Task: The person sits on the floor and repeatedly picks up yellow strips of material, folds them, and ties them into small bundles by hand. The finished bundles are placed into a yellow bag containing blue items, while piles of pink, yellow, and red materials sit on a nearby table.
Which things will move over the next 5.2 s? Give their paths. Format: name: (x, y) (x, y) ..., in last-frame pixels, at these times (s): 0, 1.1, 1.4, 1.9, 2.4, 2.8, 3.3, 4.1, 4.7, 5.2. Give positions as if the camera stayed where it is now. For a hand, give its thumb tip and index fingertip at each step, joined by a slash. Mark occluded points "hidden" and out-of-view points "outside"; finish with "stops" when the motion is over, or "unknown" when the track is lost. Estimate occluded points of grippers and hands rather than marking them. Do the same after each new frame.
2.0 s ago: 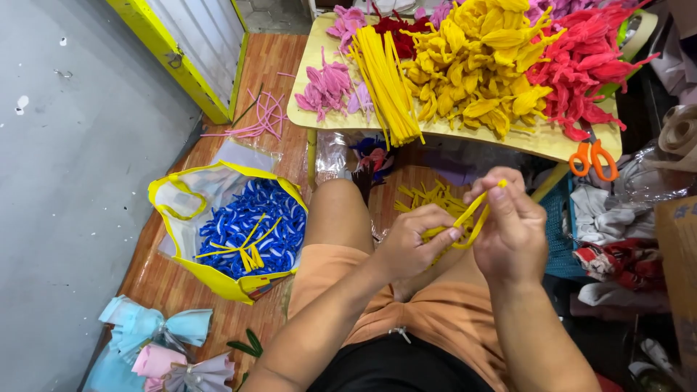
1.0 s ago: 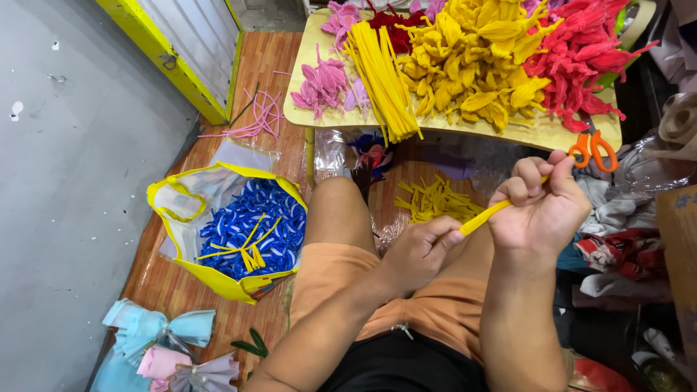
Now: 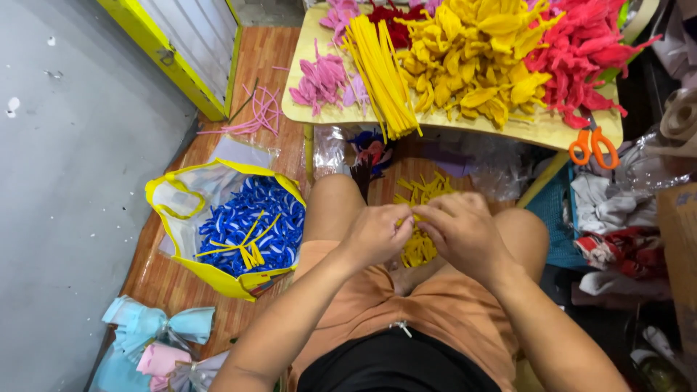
yellow pipe-cleaner bundle with tie: (415, 219) (443, 227) (443, 250) (441, 246) (440, 228) (442, 246) (439, 232) (308, 200) (234, 252) (225, 265)
left hand: (413, 220)/(407, 225) (430, 233)/(418, 234) (425, 261)/(412, 261) (436, 254)/(430, 258) (434, 234)/(422, 235) (438, 243)/(437, 253) (427, 234)/(422, 238) (287, 205)/(295, 202) (232, 241)/(221, 241) (352, 159)/(353, 154)
right hand: (420, 223)/(414, 212) (438, 221)/(438, 240) (442, 255)/(438, 261) (450, 251)/(444, 236) (439, 232)/(436, 233) (443, 243)/(442, 243) (436, 236)/(432, 233) (295, 204)/(291, 193) (354, 158)/(350, 152) (387, 117)/(396, 109)

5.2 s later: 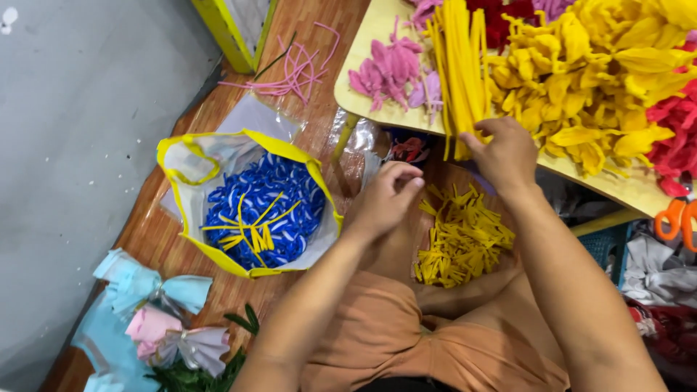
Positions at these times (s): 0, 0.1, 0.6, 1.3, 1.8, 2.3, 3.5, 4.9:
small bunch of yellow pipe cleaners: hidden hidden hidden hidden (479, 109) (507, 69) (506, 326) (587, 372)
left hand: (419, 182)/(421, 175) (446, 176)/(446, 170) (478, 146)/(469, 122) (455, 149)/(456, 131) (458, 157)/(459, 127) (466, 158)/(466, 130) (504, 214)/(498, 232) (570, 252)/(557, 268)
right hand: (464, 134)/(477, 126) (471, 128)/(481, 122) (478, 123)/(481, 121) (475, 123)/(486, 110) (462, 139)/(469, 139) (507, 138)/(498, 147) outside/(507, 391) outside

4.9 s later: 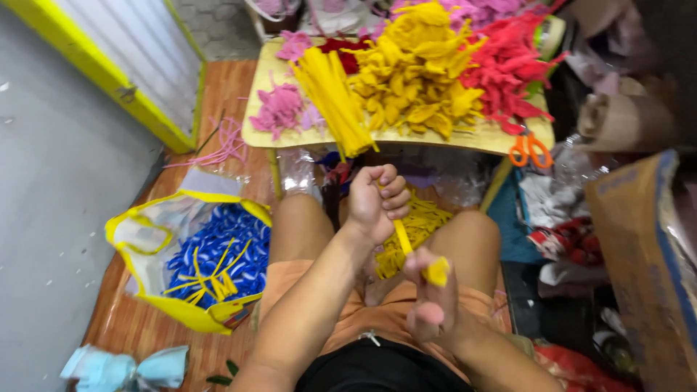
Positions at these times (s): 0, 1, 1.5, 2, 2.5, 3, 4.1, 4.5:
small bunch of yellow pipe cleaners: (403, 237) (475, 222) (463, 209) (448, 187) (431, 192) (402, 215) (389, 226) (391, 227)
left hand: (385, 171)/(380, 184) (481, 168)/(516, 178) (471, 162)/(501, 180) (449, 164)/(472, 187) (443, 181)/(448, 202) (375, 164)/(367, 179) stops
right hand: (434, 317)/(415, 280) (508, 207)/(493, 204) (483, 201)/(469, 198) (453, 199)/(441, 205) (437, 200)/(431, 216) (410, 237)/(409, 221) (395, 243)/(385, 235) (398, 246)/(391, 235)

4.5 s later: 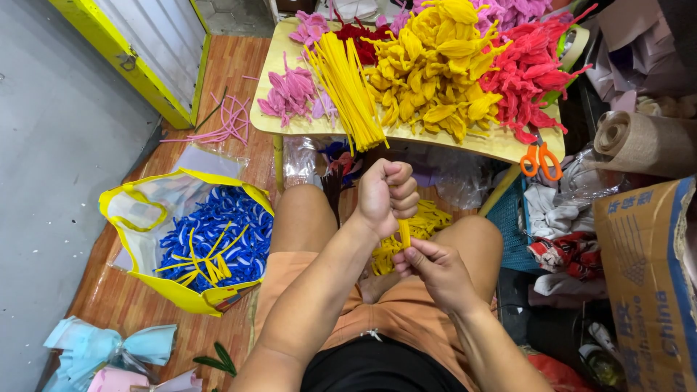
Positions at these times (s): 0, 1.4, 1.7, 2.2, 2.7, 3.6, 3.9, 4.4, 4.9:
small bunch of yellow pipe cleaners: (404, 231) (419, 264) (422, 261) (424, 243) (422, 230) (416, 203) (413, 207) (407, 230) (407, 233)
left hand: (398, 167)/(386, 183) (425, 187)/(411, 205) (424, 187)/(410, 206) (421, 191)/(418, 204) (423, 227)/(432, 212) (451, 199)/(433, 190) (440, 185)/(437, 194) (401, 159)/(406, 196) (409, 158)/(408, 197)
right hand: (408, 250)/(401, 238) (425, 246)/(413, 243) (421, 250)/(415, 239) (424, 235)/(414, 232) (421, 230)/(414, 231) (417, 232)/(416, 242) (414, 232)/(412, 244) (404, 235)/(401, 233) (416, 228)/(396, 228)

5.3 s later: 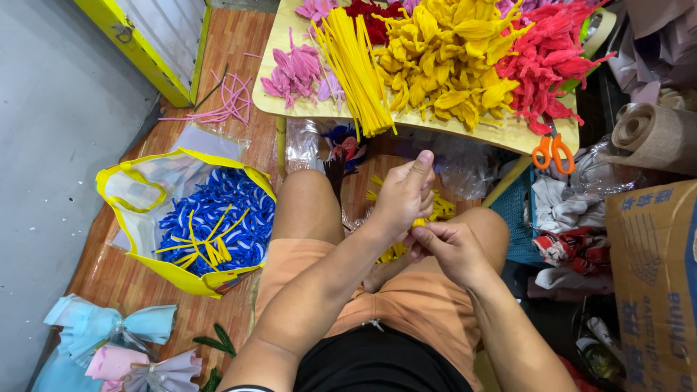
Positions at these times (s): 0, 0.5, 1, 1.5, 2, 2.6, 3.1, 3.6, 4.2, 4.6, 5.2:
small bunch of yellow pipe cleaners: (418, 223) (408, 222) (375, 187) (348, 159) (342, 151) (341, 153) (419, 201) (438, 214) (445, 223) (441, 224) (435, 221)
single yellow pipe cleaner: hidden hidden hidden hidden (387, 111) (429, 56) (465, 231) (447, 225) (454, 227) stops
left hand: (427, 149)/(425, 189) (402, 149)/(405, 185) (376, 199)/(369, 200) (339, 161)/(350, 167) (337, 151)/(350, 157) (335, 155)/(352, 160) (415, 206)/(433, 206) (434, 217)/(453, 212) (441, 228)/(460, 222) (439, 222)/(456, 212) (436, 221)/(455, 207)
right hand: (415, 226)/(404, 237) (404, 227)/(402, 244) (385, 205)/(387, 210) (399, 136)/(405, 128) (392, 140)/(397, 136) (468, 88)/(477, 77) (469, 231)/(481, 205) (449, 229)/(456, 221) (453, 226)/(463, 226) (454, 235)/(467, 219) (459, 236)/(465, 228)

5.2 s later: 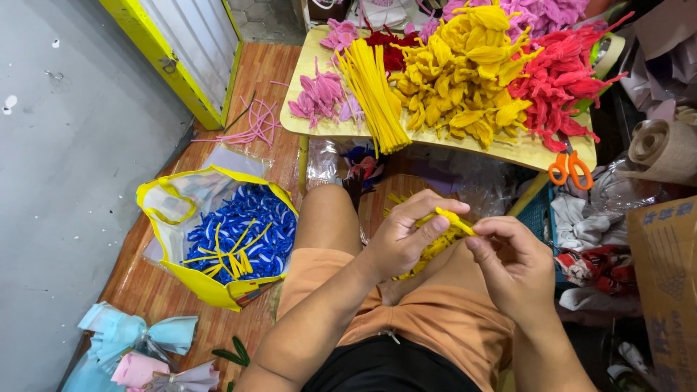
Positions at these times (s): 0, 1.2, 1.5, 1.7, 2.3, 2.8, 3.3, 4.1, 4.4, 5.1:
small bunch of yellow pipe cleaners: (446, 218) (421, 223) (433, 238) (433, 238) (456, 234) (453, 244) (443, 232) (423, 219) (436, 228) hidden
single yellow pipe cleaner: (466, 229) (462, 258) (456, 273) (454, 259) (485, 218) (480, 224) (475, 220) (461, 216) (460, 227) (476, 339)
left hand: (447, 217)/(465, 205) (442, 219)/(446, 222) (451, 242)/(446, 244) (452, 242)/(447, 244) (458, 236)/(461, 248) (452, 246)/(454, 256) (438, 234)/(441, 242) (415, 220)/(410, 221) (422, 228)/(417, 230) (429, 295)/(420, 312)
right hand: (471, 236)/(476, 228) (483, 210)/(481, 203) (436, 222)/(430, 215) (446, 217)/(442, 221) (570, 181)/(549, 186) (546, 173)/(535, 177) (550, 179)/(533, 179) (427, 226)/(434, 236) (436, 224)/(431, 240) (438, 304)/(426, 297)

